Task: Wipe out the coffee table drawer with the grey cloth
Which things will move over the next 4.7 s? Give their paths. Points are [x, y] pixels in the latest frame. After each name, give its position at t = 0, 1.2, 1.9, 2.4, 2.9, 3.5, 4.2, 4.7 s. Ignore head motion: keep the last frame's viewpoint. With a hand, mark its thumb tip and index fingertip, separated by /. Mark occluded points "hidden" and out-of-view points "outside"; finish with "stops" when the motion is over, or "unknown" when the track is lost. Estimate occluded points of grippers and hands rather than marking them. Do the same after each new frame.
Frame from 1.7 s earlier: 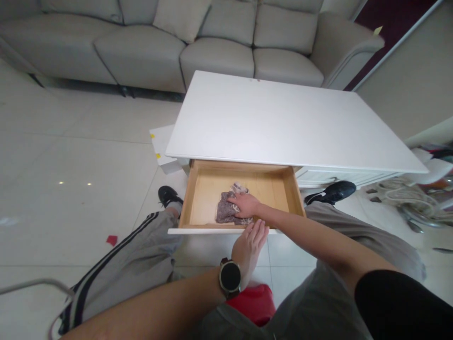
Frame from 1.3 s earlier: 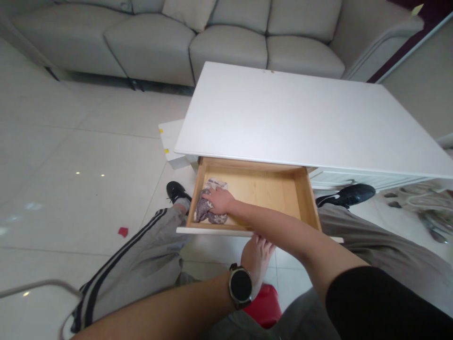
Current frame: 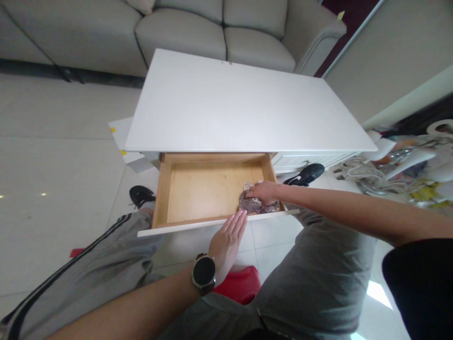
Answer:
grey patterned cloth: [256, 199] [262, 167] [265, 185] [275, 198] [262, 199] [258, 190] [165, 198] [145, 205]
wooden drawer with white front: [216, 193] [216, 193] [219, 188] [217, 186] [221, 188] [222, 181] [226, 178] [226, 178]
left hand: [234, 236]/[248, 218] [235, 223]/[233, 221] [234, 220]/[233, 220] [203, 211]/[204, 202] [164, 223]/[162, 213] [146, 205]/[145, 191] [133, 203]/[144, 191] unknown
right hand: [262, 209]/[245, 200] [255, 174]/[255, 174] [266, 182]/[261, 178] [277, 204]/[268, 187] [263, 205]/[256, 186] [259, 194]/[252, 177] [176, 203]/[165, 188] [150, 206]/[143, 194]

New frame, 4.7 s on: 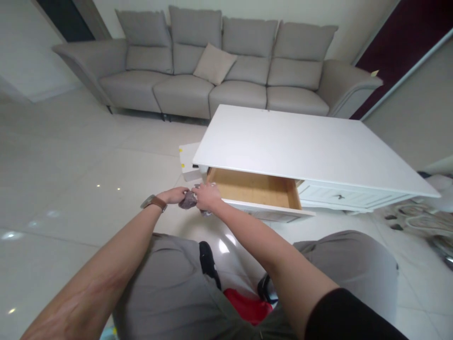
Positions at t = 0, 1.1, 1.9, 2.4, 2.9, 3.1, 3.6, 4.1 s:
grey patterned cloth: [194, 200] [293, 204] [290, 197] [296, 192] [300, 190] [300, 191] [305, 191] [306, 193]
right hand: [197, 202]/[194, 193] [295, 211]/[290, 195] [290, 204]/[293, 188] [297, 194]/[300, 186] [305, 192]/[306, 187] [304, 192]/[306, 188] [311, 192]/[308, 190] [314, 193]/[309, 192]

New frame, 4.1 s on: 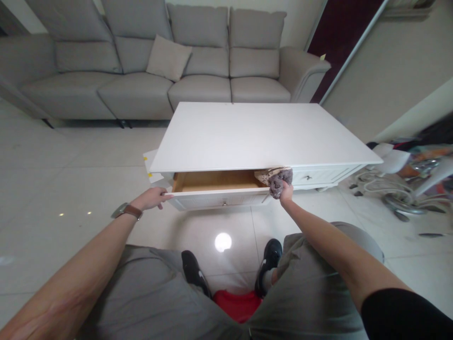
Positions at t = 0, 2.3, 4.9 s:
grey patterned cloth: [276, 180] hidden [180, 186]
left hand: [177, 196]/[169, 199] [175, 196]/[168, 199] [157, 195]/[162, 189]

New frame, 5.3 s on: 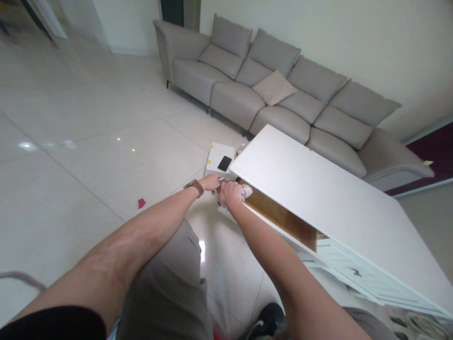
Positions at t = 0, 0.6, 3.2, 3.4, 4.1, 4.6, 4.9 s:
grey patterned cloth: [237, 192] [255, 212] [314, 198] stops
wooden drawer with white front: [274, 221] [272, 221] [269, 218] [269, 217] [271, 215] [273, 212] [273, 211]
right hand: [222, 191]/[226, 188] [263, 222]/[266, 210] [339, 199]/[351, 188] [327, 208]/[331, 198] [315, 245]/[326, 223] [317, 236]/[327, 219] [316, 234]/[327, 219]

